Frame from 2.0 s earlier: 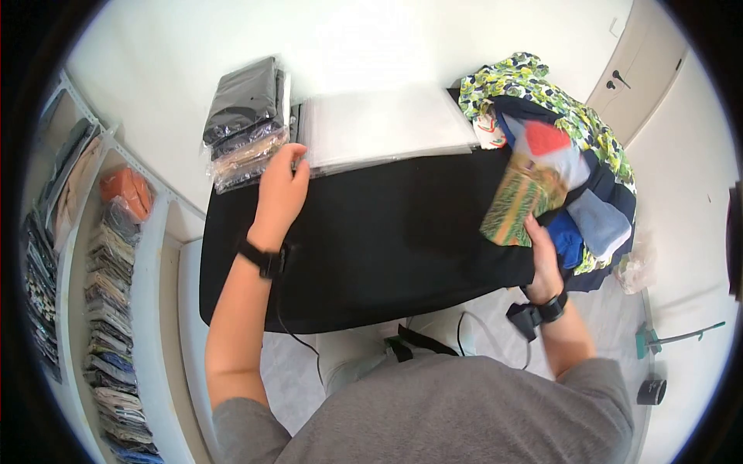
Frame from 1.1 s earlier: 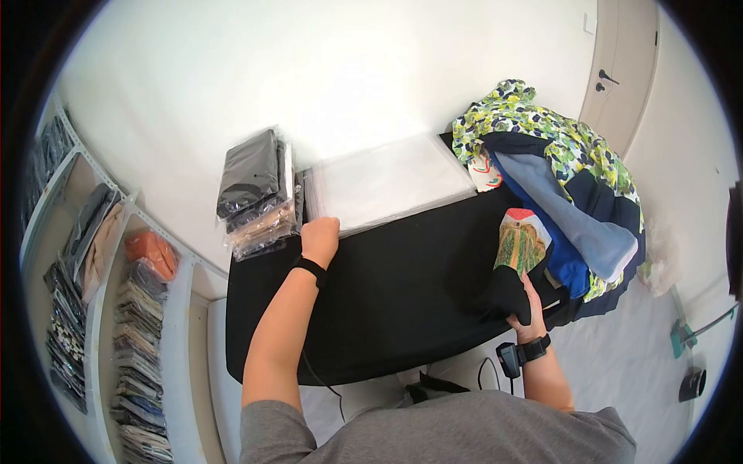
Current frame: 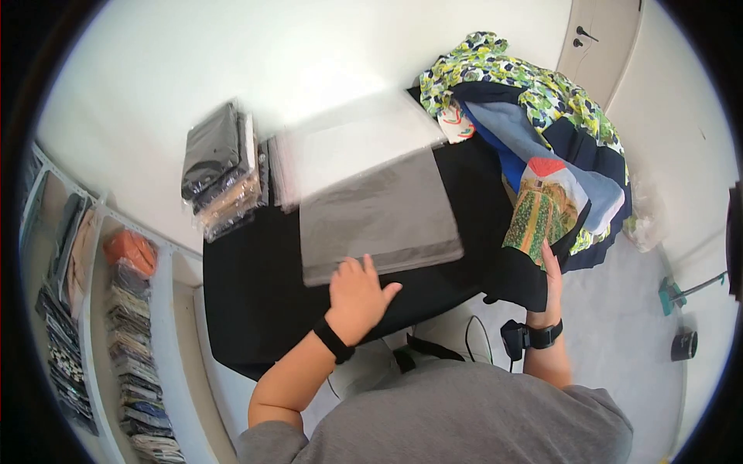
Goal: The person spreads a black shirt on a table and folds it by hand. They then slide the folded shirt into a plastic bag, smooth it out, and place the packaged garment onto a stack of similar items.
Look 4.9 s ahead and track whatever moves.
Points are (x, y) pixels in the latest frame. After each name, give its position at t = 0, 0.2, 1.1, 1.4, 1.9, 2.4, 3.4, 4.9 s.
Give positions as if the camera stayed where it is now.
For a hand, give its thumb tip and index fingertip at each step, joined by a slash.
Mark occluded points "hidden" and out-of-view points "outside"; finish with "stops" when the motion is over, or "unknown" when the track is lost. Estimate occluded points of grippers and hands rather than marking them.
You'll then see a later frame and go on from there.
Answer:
black shirt with colorful print: (540, 226) (538, 226) (440, 283) (434, 281) (395, 232) (416, 201) (366, 233) (355, 243)
clear plastic bag: (374, 209) (383, 227) (379, 241) (374, 247) (349, 236) (390, 226) (363, 258) (361, 265)
left hand: (394, 285)/(367, 259) (410, 303)/(397, 274) (363, 284)/(377, 242) (380, 286)/(391, 242) (425, 295)/(456, 249) (386, 278)/(421, 240) (380, 306)/(406, 264) (331, 307)/(317, 284)
right hand: (545, 241)/(534, 227) (548, 242)/(538, 227) (472, 300)/(467, 272) (472, 291)/(456, 260) (422, 233)/(418, 211) (424, 203)/(430, 187) (360, 254)/(369, 216) (409, 263)/(398, 232)

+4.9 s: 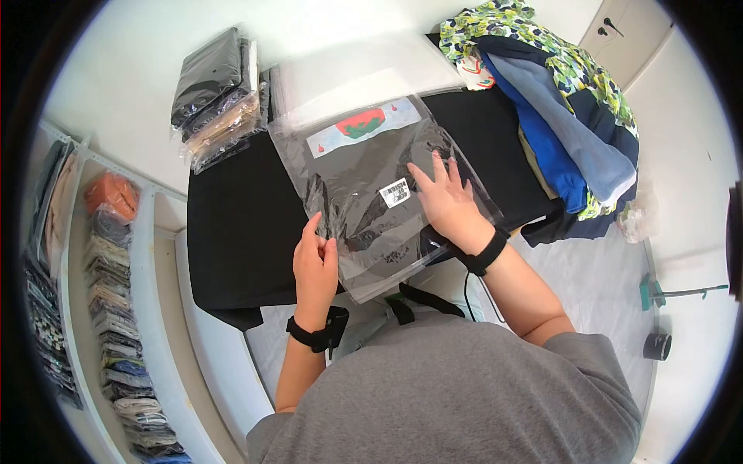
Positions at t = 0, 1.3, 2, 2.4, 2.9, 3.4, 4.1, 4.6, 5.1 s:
black shirt with colorful print: (374, 168) (342, 149) (336, 139) (336, 136) (332, 142) (344, 144) (357, 165) (358, 186) (362, 196)
clear plastic bag: (381, 191) (358, 178) (348, 173) (350, 171) (354, 187) (364, 191) (372, 218) (370, 208) (364, 199)
right hand: (421, 202)/(413, 166) (361, 178)/(347, 144) (353, 163)/(347, 128) (335, 197)/(311, 155) (453, 266)/(429, 263) (446, 172)/(456, 185) (457, 222)/(444, 208) (464, 217)/(460, 223) (458, 200)/(463, 221)

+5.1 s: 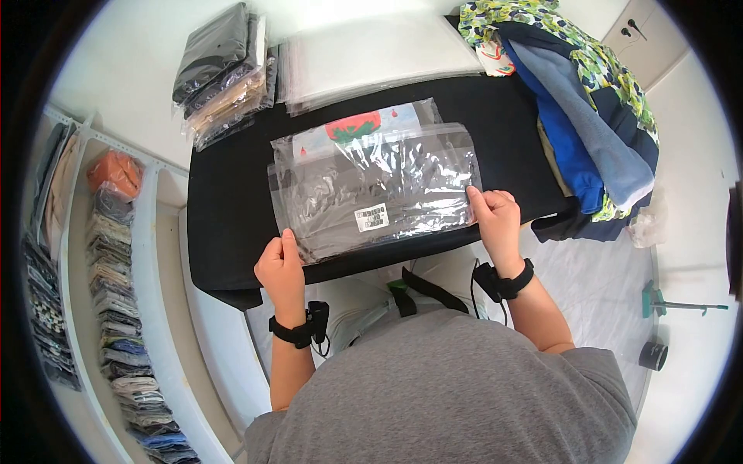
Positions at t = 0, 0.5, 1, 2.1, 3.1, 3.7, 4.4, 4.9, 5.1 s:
black shirt with colorful print: (369, 180) (366, 178) (364, 178) (352, 167) (350, 151) (360, 159) stops
clear plastic bag: (371, 183) (369, 182) (368, 182) (357, 174) (357, 160) (364, 163) (358, 160) stops
left hand: (285, 230)/(291, 257) (287, 236)/(286, 259) (284, 236)/(281, 249) (341, 221)/(341, 173) (344, 191)/(352, 147) (342, 189)/(352, 144) (324, 219)/(324, 178) (296, 211)/(305, 188) (317, 247)/(315, 211)
right hand: (471, 190)/(475, 213) (468, 179)/(475, 201) (380, 216)/(376, 180) unknown

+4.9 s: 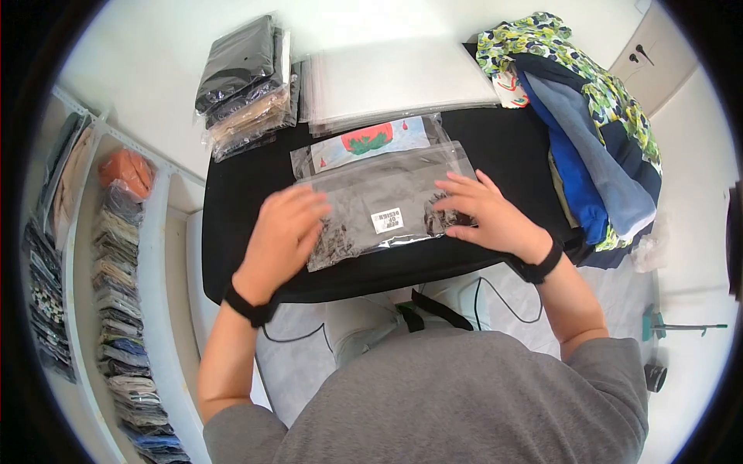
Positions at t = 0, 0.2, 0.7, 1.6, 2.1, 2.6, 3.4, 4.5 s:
black shirt with colorful print: (381, 188) (382, 186) (377, 192) (375, 212) stops
clear plastic bag: (381, 190) (382, 188) (380, 196) (375, 212) stops
left hand: (320, 234)/(330, 212) (337, 269)/(338, 235) (308, 251)/(310, 246) (270, 191)/(275, 211) (297, 223)/(294, 235) stops
right hand: (453, 235)/(437, 207) (464, 242)/(448, 212) (481, 244)/(464, 204) (457, 158)/(451, 178) (440, 175)/(448, 190) (434, 142)/(442, 165) (434, 146)/(440, 159) (435, 146)/(441, 153)

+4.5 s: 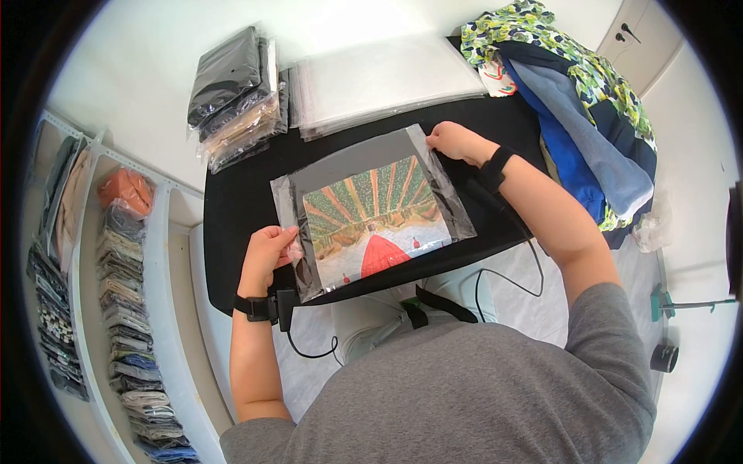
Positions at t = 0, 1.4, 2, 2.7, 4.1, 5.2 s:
black shirt with colorful print: (371, 215) (370, 214) (370, 212) (372, 213) (212, 43) (218, 62)
clear plastic bag: (371, 215) (370, 214) (370, 212) (372, 213) (212, 46) (218, 65)
left hand: (294, 227)/(292, 240) (293, 224)/(292, 241) (291, 222)/(291, 241) (291, 221)/(292, 240) (160, 90)/(168, 79) (204, 91)/(221, 99)
right hand: (425, 141)/(432, 147) (435, 166)/(440, 181) (439, 168)/(440, 183) (433, 164)/(440, 176) outside (500, 121)/(489, 122)

